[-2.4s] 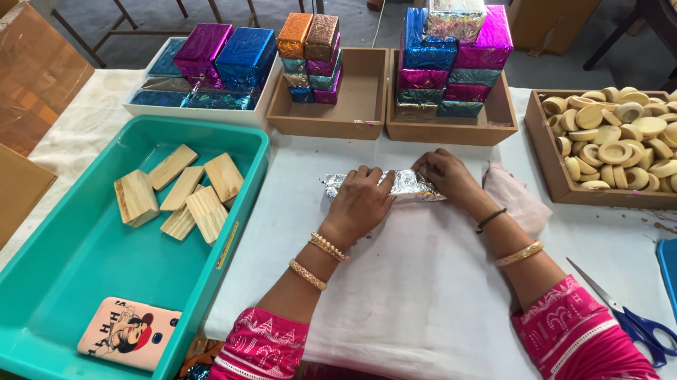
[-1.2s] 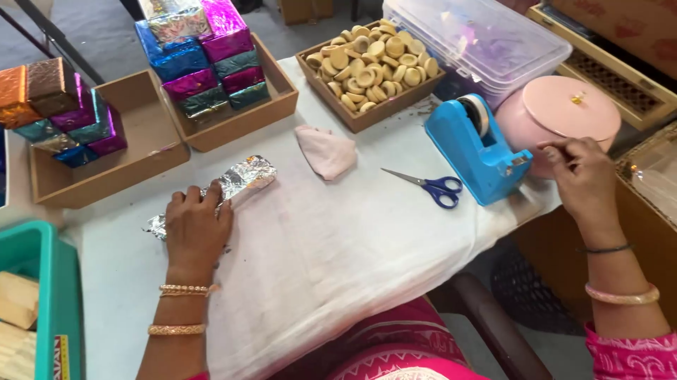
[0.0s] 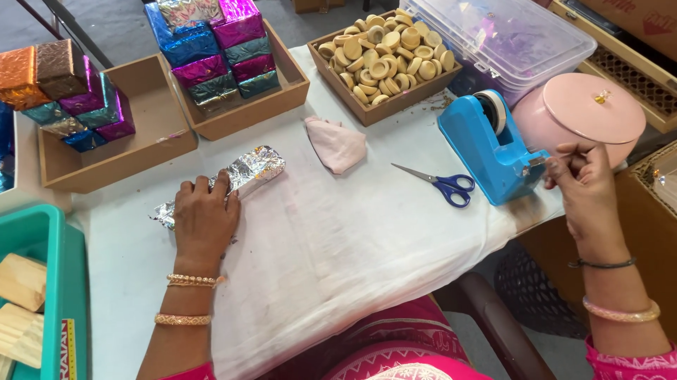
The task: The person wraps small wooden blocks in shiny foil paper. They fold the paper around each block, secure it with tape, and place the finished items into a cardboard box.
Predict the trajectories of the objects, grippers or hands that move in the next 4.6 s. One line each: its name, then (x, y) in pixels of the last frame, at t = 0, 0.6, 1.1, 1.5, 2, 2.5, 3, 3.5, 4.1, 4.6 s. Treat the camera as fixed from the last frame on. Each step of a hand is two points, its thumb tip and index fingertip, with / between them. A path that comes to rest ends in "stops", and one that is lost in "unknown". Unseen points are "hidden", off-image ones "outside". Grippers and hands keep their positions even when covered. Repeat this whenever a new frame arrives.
block wrapped in silver foil: (222, 185) (228, 188) (227, 189) (224, 190) (232, 188) (234, 185) (234, 184) (252, 139) (264, 147) (263, 148)
left hand: (236, 194)/(224, 174) (240, 194)/(225, 174) (239, 196)/(224, 176) (238, 198)/(224, 177) (236, 199)/(222, 177) (235, 197)/(222, 175) (244, 205)/(214, 179) (267, 174)/(225, 159) (275, 169)/(257, 149) (264, 140)/(254, 132)
right hand: (550, 160)/(562, 153) (557, 194)/(558, 195) (342, 167)/(341, 161) (231, 167)/(233, 161) (237, 168)/(235, 162) (239, 164)/(241, 167) (274, 127)/(282, 124) (260, 172)/(252, 146) (283, 158)/(275, 142) (272, 163)/(259, 136)

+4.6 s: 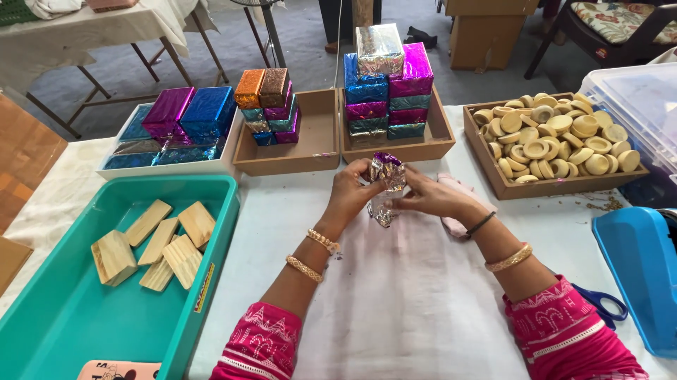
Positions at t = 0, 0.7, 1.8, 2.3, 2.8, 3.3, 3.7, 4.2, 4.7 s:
block wrapped in silver foil: (385, 188) (384, 191) (383, 192) (382, 193) (382, 195) (388, 195) (393, 197) stops
left hand: (388, 182)/(382, 171) (390, 179)/(383, 171) (382, 157)/(387, 145) (379, 180)/(366, 176) (372, 172)/(370, 171) (380, 184)/(384, 173) (387, 190)/(388, 182) (389, 192)/(378, 176) (392, 190)/(386, 176)
right hand: (388, 204)/(385, 176) (398, 159)/(411, 145) (388, 180)/(393, 162) (386, 179)/(391, 162) (384, 176)/(386, 160) (386, 179)/(388, 156) (392, 172)/(380, 157) (392, 170)/(388, 155) (387, 171)/(385, 167)

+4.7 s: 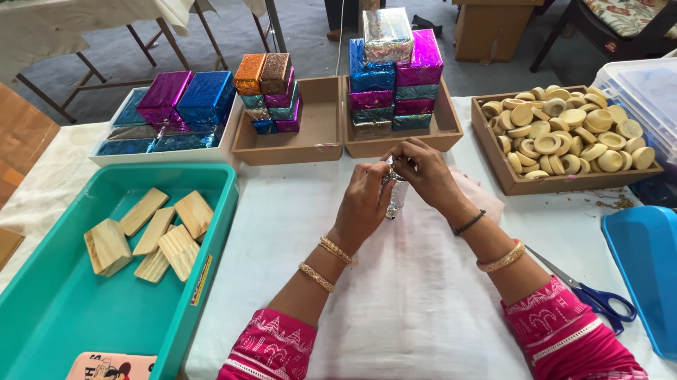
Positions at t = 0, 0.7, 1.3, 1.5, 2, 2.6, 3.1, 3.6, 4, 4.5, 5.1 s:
right hand: (390, 163)/(388, 158) (400, 190)/(391, 172) (402, 182)/(397, 163) (402, 180)/(398, 163) (399, 170)/(399, 162) (399, 175)/(399, 166) (395, 181)/(395, 161) (397, 171)/(397, 163) (392, 176)/(394, 160) stops

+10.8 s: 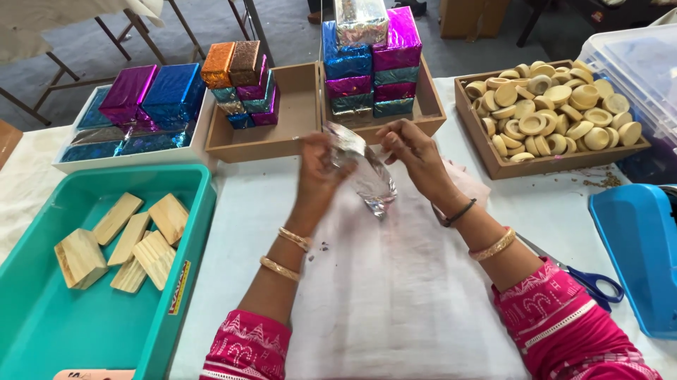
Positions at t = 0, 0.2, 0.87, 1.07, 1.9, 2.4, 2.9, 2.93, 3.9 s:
block wrapped in silver foil: (362, 169) (329, 159) (245, 174) (267, 173) (355, 157) (357, 161) (375, 175) (374, 174) (381, 174)
left hand: (360, 170)/(339, 144) (295, 143)/(279, 125) (222, 153)/(239, 129) (229, 147)/(259, 127) (333, 137)/(302, 114) (354, 146)/(318, 112) (378, 170)/(358, 127) (379, 171)/(359, 127) (386, 179)/(370, 135)
right hand: (389, 138)/(381, 138) (388, 143)/(374, 149) (378, 165)/(372, 173) (377, 166)/(371, 174) (395, 157)/(393, 150) (394, 176)/(388, 165) (382, 156)/(386, 138) (382, 156)/(387, 141) (396, 136)/(404, 136)

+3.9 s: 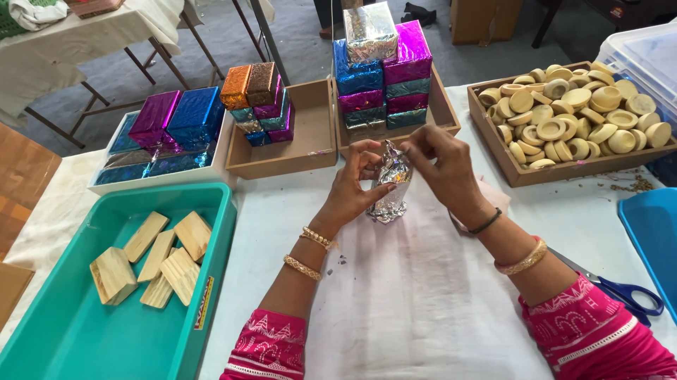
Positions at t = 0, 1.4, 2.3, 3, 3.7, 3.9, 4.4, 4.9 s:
block wrapped in silver foil: (390, 184) (389, 180) (378, 182) (375, 187) (374, 187) (374, 187) (379, 187) (381, 189)
left hand: (396, 188)/(378, 146) (395, 187)/(377, 144) (374, 164)/(366, 146) (367, 156)/(358, 142) (362, 167)/(352, 168) (361, 165)/(355, 167) (369, 170)/(369, 165) (375, 184)/(375, 178)
right hand: (405, 146)/(412, 146) (432, 125)/(416, 136) (385, 165)/(396, 148) (383, 170)/(381, 156) (379, 173)/(367, 165) (382, 174)/(367, 167) (383, 162)/(389, 146) (397, 155)/(383, 146)

